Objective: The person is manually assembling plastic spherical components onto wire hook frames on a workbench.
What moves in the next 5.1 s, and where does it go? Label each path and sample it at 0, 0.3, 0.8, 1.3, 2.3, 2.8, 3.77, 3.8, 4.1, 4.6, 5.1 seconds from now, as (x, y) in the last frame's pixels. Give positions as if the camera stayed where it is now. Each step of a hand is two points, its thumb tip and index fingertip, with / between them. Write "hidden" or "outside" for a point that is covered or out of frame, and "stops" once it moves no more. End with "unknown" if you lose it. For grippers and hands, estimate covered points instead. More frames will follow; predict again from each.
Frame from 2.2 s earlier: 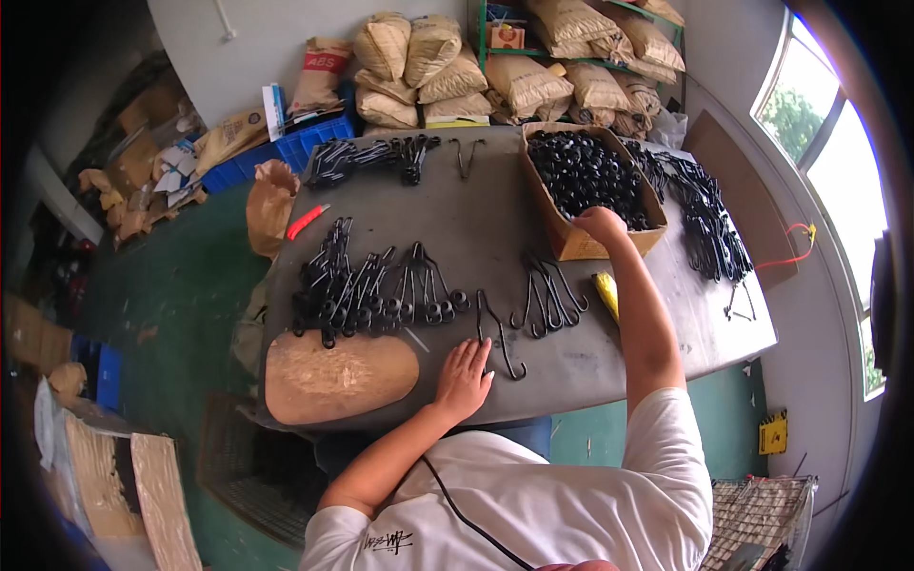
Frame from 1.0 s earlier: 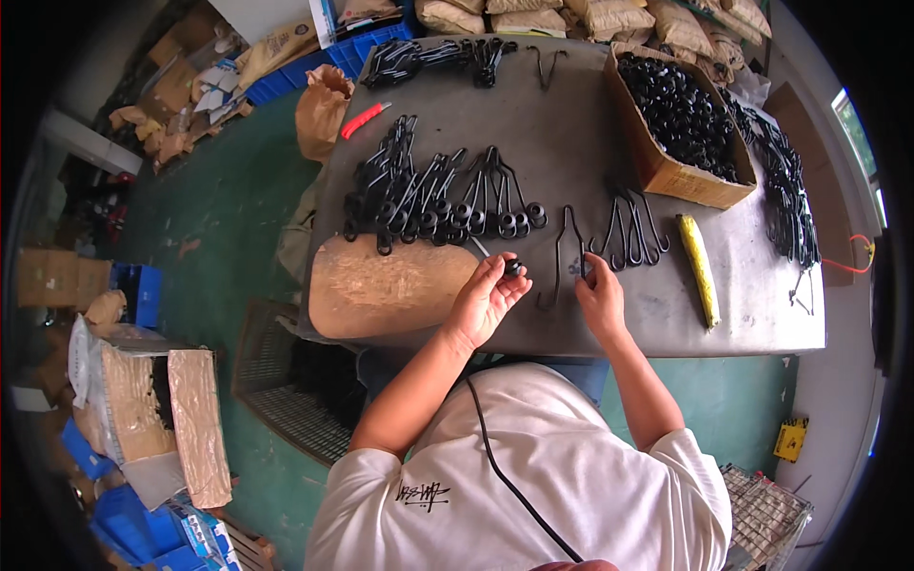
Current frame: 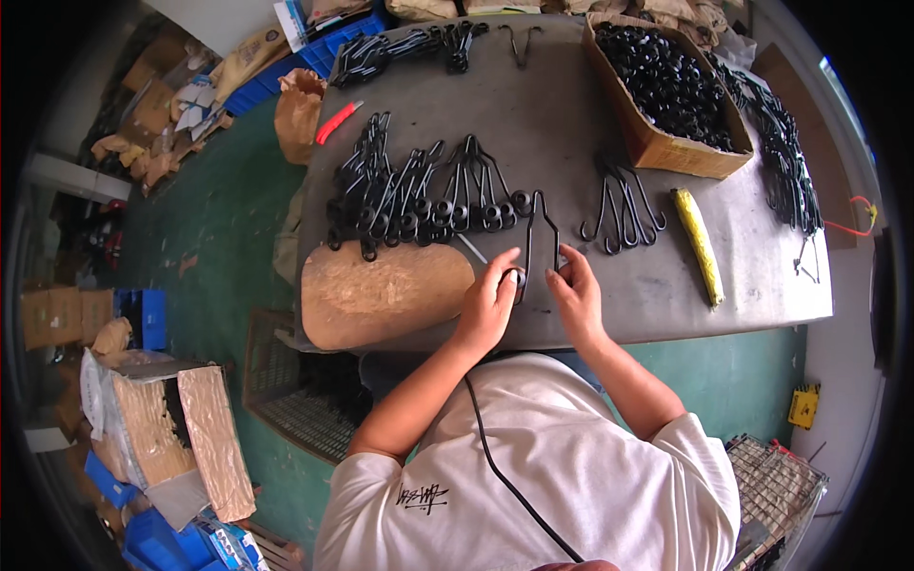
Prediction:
black wire double hook: (541, 248) (551, 250) (543, 263) (541, 263) (482, 266) (487, 261) (450, 183) (451, 180) (469, 179) hidden hidden
black plastic ball: hidden hidden hidden (692, 121) (516, 281) (514, 279) hidden hidden hidden hidden hidden
left hand: (513, 275)/(515, 260) (526, 274)/(516, 276) (526, 283)/(513, 269) (547, 278)/(519, 231) (501, 250)/(459, 222) (495, 248)/(461, 227) (467, 194)/(431, 162) (462, 190)/(429, 158) (484, 206)/(463, 174) (548, 300)/(543, 258) (544, 293)/(537, 262)
right hand: (548, 274)/(556, 249) (547, 287)/(561, 263) (683, 124)/(690, 117) (700, 115)/(692, 104) (507, 288)/(513, 267) (506, 286)/(513, 269) (586, 213)/(607, 185) (602, 204)/(623, 178) (616, 202)/(639, 183) (606, 214)/(622, 193) (686, 121)/(686, 113)

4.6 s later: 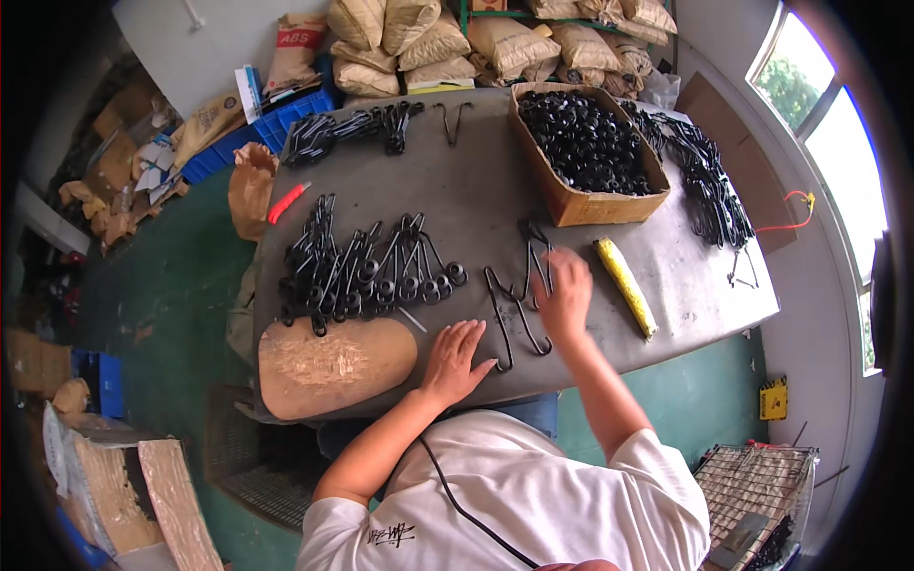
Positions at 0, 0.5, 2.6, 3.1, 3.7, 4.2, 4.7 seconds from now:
black wire double hook: (514, 317) (514, 317) (484, 331) (484, 324) (476, 333) (480, 335) (457, 314)
black plastic ball: hidden hidden hidden hidden hidden (590, 155) (554, 262)
left hand: (490, 359)/(481, 321) (486, 353)/(476, 325) (458, 349)/(468, 348) (461, 340)/(458, 341) (467, 352)/(456, 347) (488, 354)/(458, 315) (474, 326)/(437, 302)
right hand: (536, 274)/(548, 253) (609, 175)/(610, 167) (492, 336)/(495, 322) (488, 339)/(497, 325) (601, 168)/(606, 163) (581, 162)/(591, 153) (562, 264)/(559, 249)

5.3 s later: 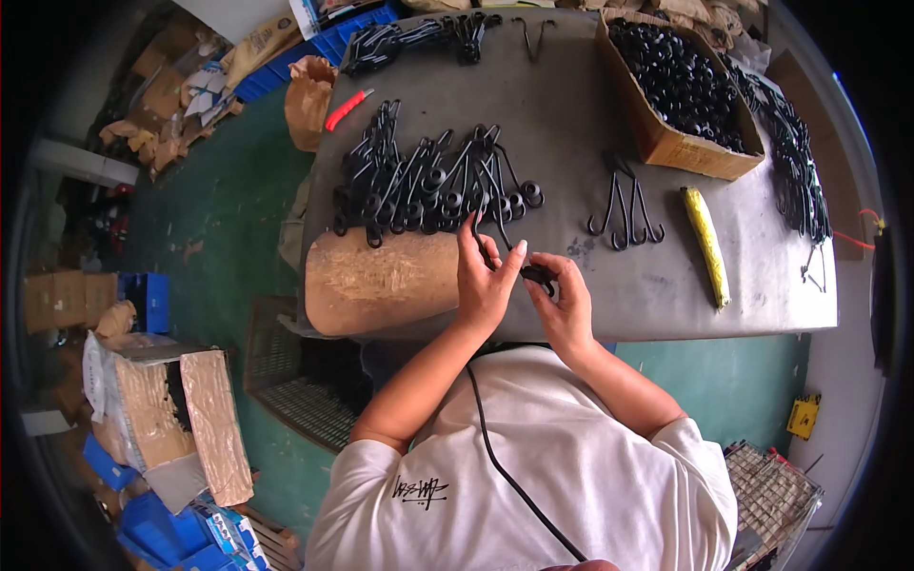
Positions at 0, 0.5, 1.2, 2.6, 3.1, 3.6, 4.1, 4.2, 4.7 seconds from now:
black wire double hook: (500, 250) (499, 252) (500, 247) (499, 233) (449, 176) hidden hidden hidden hidden
black wire double hook: (613, 206) (613, 206) (613, 206) (613, 206) (612, 199) (569, 229) (574, 242) stops
left hand: (523, 246)/(480, 213) (519, 252)/(483, 218) (524, 243)/(487, 217) (518, 230)/(476, 196) (459, 186)/(432, 156) (549, 260)/(543, 219) (558, 285)/(560, 251) (556, 284)/(559, 249) (561, 275)/(558, 234)
right hand: (530, 283)/(536, 258) (524, 283)/(541, 263) (528, 280)/(542, 264) (514, 288)/(520, 251) (605, 194)/(637, 180) (564, 255)/(588, 229) (702, 127)/(700, 125) (696, 126)/(694, 125) (689, 101)/(696, 104)

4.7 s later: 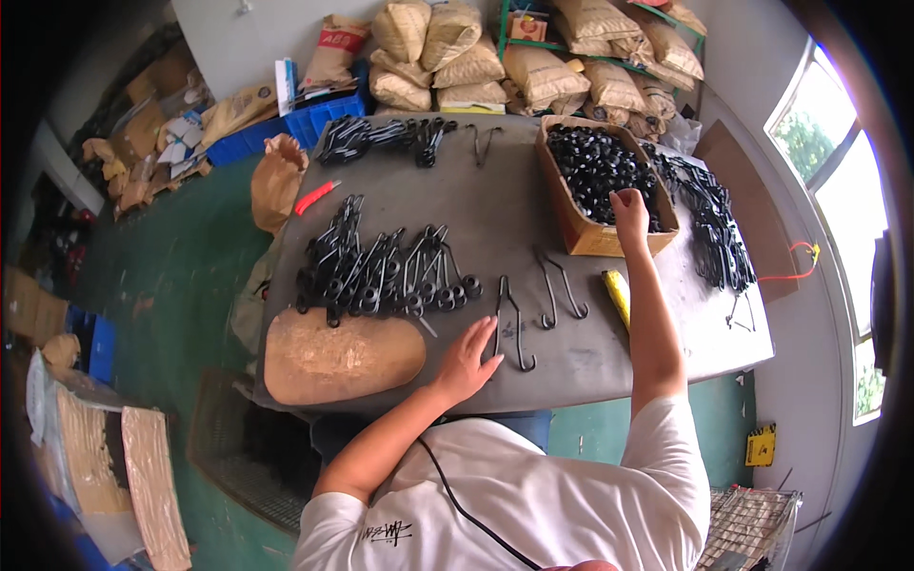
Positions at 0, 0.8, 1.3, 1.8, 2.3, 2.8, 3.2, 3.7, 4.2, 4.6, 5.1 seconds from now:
black wire double hook: (510, 324) (509, 321) (487, 331) (492, 332) (500, 329) (488, 345) (488, 347) (458, 318) (445, 326) stops
black plastic ball: (618, 198) (456, 335) (464, 347) (474, 358) (470, 349) (457, 362) hidden hidden hidden hidden hidden
black plastic ball: hidden hidden hidden hidden hidden hidden (587, 206) (529, 318) (480, 347) (478, 350) (477, 359)
left hand: (498, 355)/(494, 319) (444, 326)/(453, 331) (454, 335)/(456, 337) (468, 346)/(472, 350) (478, 345)/(473, 348) (474, 359)/(460, 359) (492, 365)/(472, 327) (476, 324)/(441, 299) (464, 321)/(434, 297) (464, 327)/(439, 305) (464, 328)/(436, 309)
right hand: (610, 193)/(617, 195) (516, 346)/(526, 312) (495, 347)/(500, 321) (499, 356)/(506, 327) (499, 361)/(515, 331) (597, 197)/(602, 192) (581, 206)/(589, 201) (534, 321)/(531, 304) (472, 357)/(479, 334) (469, 359)/(477, 337) (467, 366)/(474, 349)

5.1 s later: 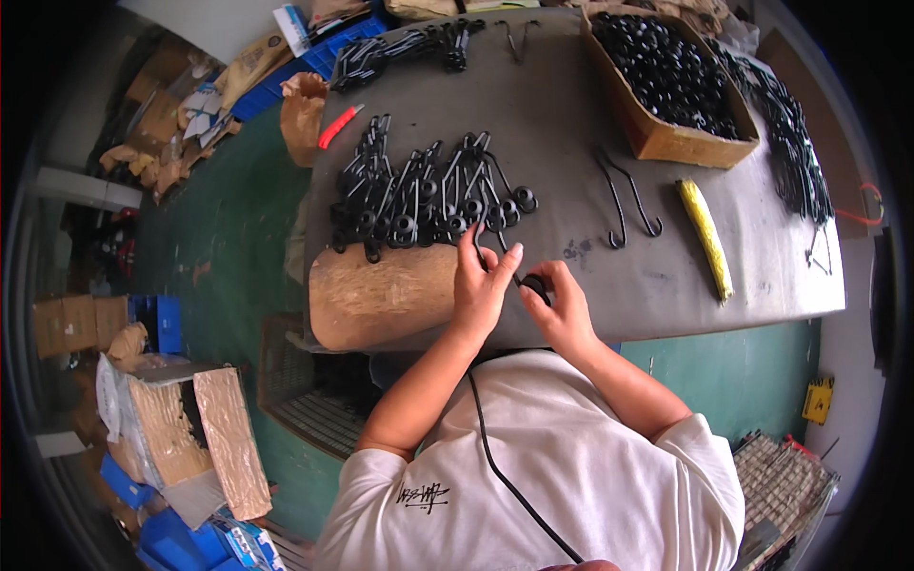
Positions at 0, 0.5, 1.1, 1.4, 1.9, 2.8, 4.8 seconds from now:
black wire double hook: (498, 257) (498, 256) (431, 189) hidden hidden hidden hidden
black wire double hook: (626, 197) (626, 197) (613, 191) (607, 211) (607, 211) (594, 210) (548, 269)
black plastic ball: hidden hidden hidden hidden hidden (515, 249) (509, 284)
left hand: (517, 250)/(485, 229) (518, 252)/(478, 231) (438, 196)/(408, 169) (447, 193)/(424, 165) (544, 279)/(539, 243) (498, 247)/(509, 247) (528, 281)/(515, 276)
right hand: (522, 294)/(531, 274) (518, 291)/(524, 276) (611, 212)/(633, 181) (643, 136)/(652, 127) (643, 94)/(653, 89) (609, 235)/(614, 207) (661, 106)/(664, 106)

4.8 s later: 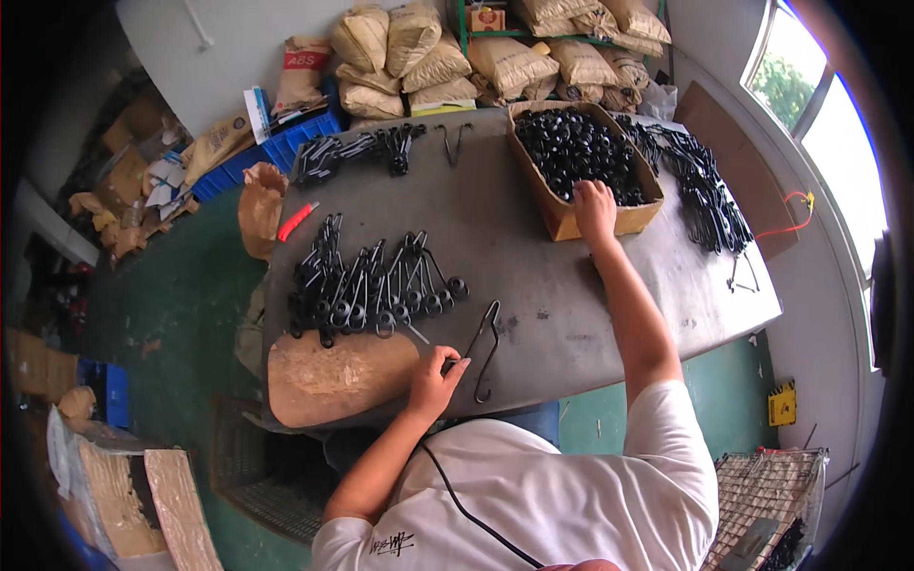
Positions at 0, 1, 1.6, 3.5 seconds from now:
black wire double hook: (481, 348) (443, 324) (431, 335) (442, 320)
black plastic ball: hidden (516, 293) (466, 354) (471, 360)
left hand: (465, 361)/(453, 358) (459, 319)/(423, 302) (450, 326)/(423, 304) (462, 327)/(425, 306)
right hand: (573, 192)/(575, 191) (527, 290)/(520, 278) (461, 364)/(464, 343) (462, 374)/(469, 349)

